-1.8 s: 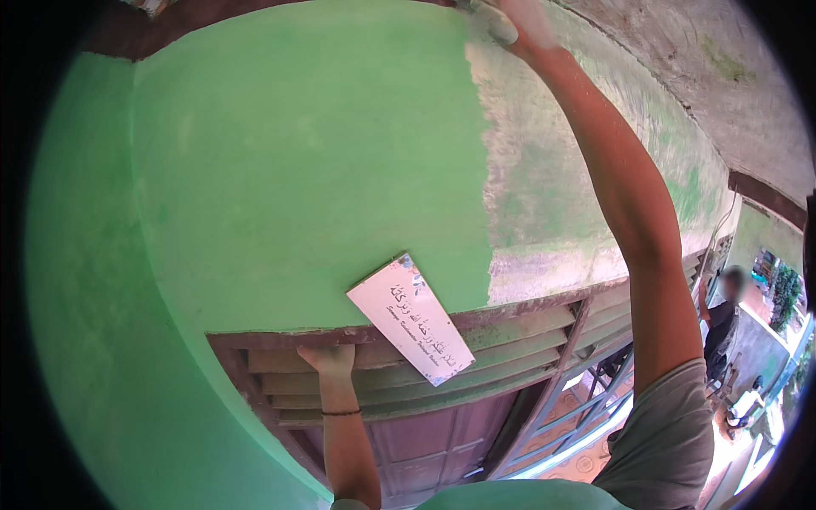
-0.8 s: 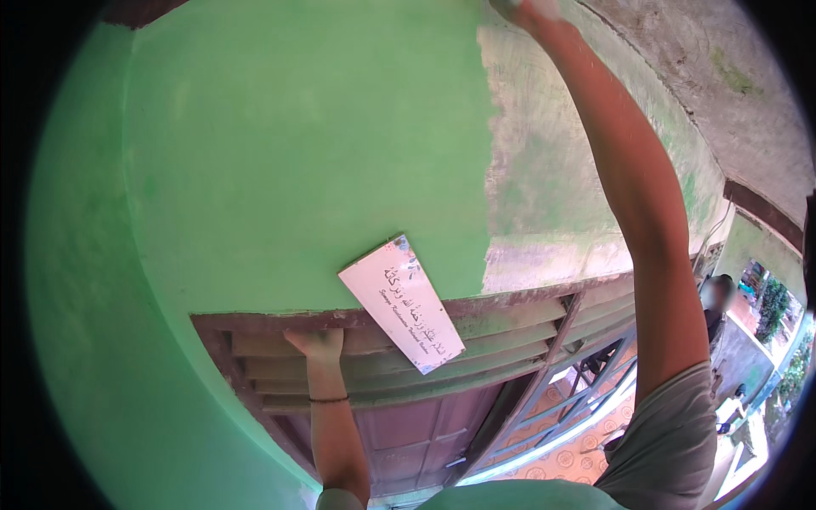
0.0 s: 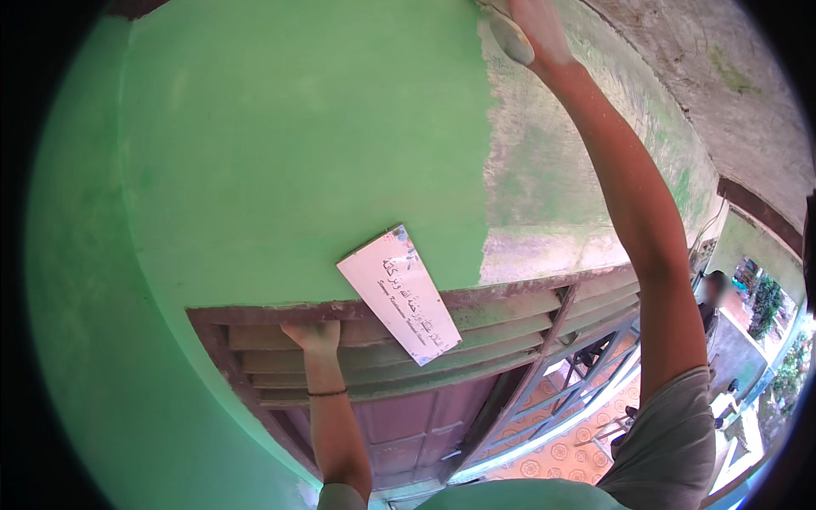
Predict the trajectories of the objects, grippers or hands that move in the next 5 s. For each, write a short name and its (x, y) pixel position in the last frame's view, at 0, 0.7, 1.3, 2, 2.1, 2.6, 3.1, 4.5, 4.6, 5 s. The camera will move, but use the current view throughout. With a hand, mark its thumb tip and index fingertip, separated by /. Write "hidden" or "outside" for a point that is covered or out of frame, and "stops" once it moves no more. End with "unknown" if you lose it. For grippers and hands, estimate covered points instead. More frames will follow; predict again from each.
paintbrush with green-stained handle: (505, 31) (509, 8) (509, 11) (509, 15) (509, 16) (513, 7) outside outside outside outside
right hand: (478, 0)/outside outside outside outside outside outside outside outside outside outside

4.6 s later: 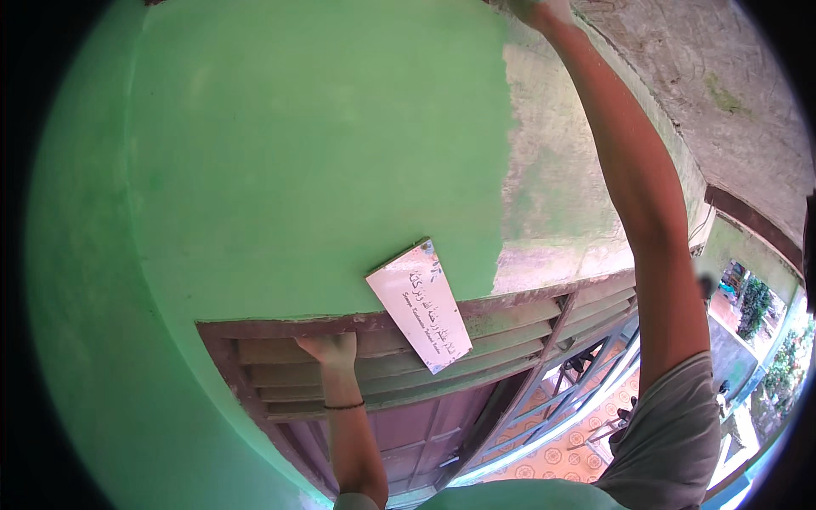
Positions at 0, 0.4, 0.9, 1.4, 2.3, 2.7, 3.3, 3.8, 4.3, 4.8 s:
paintbrush with green-stained handle: (516, 5) (501, 5) (522, 1) (511, 2) outside outside outside outside outside (505, 2)

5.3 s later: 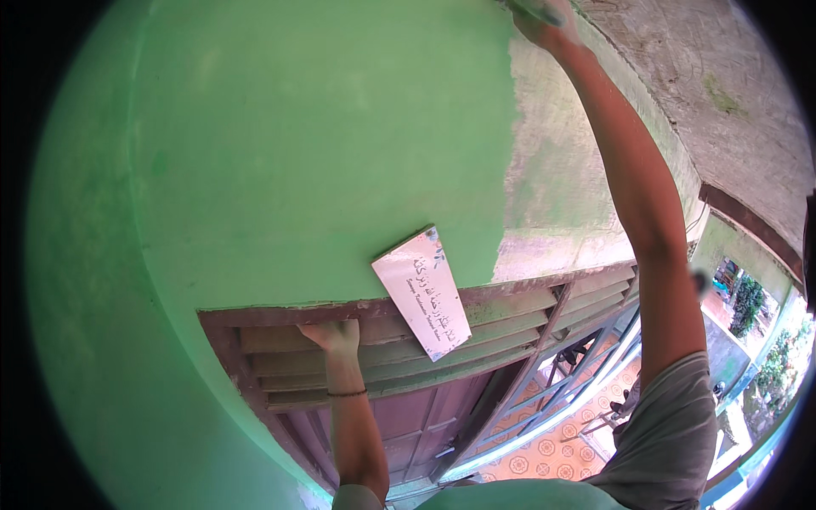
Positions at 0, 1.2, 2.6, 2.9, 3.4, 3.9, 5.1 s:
paintbrush with green-stained handle: (532, 9) hidden (513, 13) (504, 8) hidden hidden hidden
right hand: (507, 2)/(502, 2) outside outside outside outside outside outside

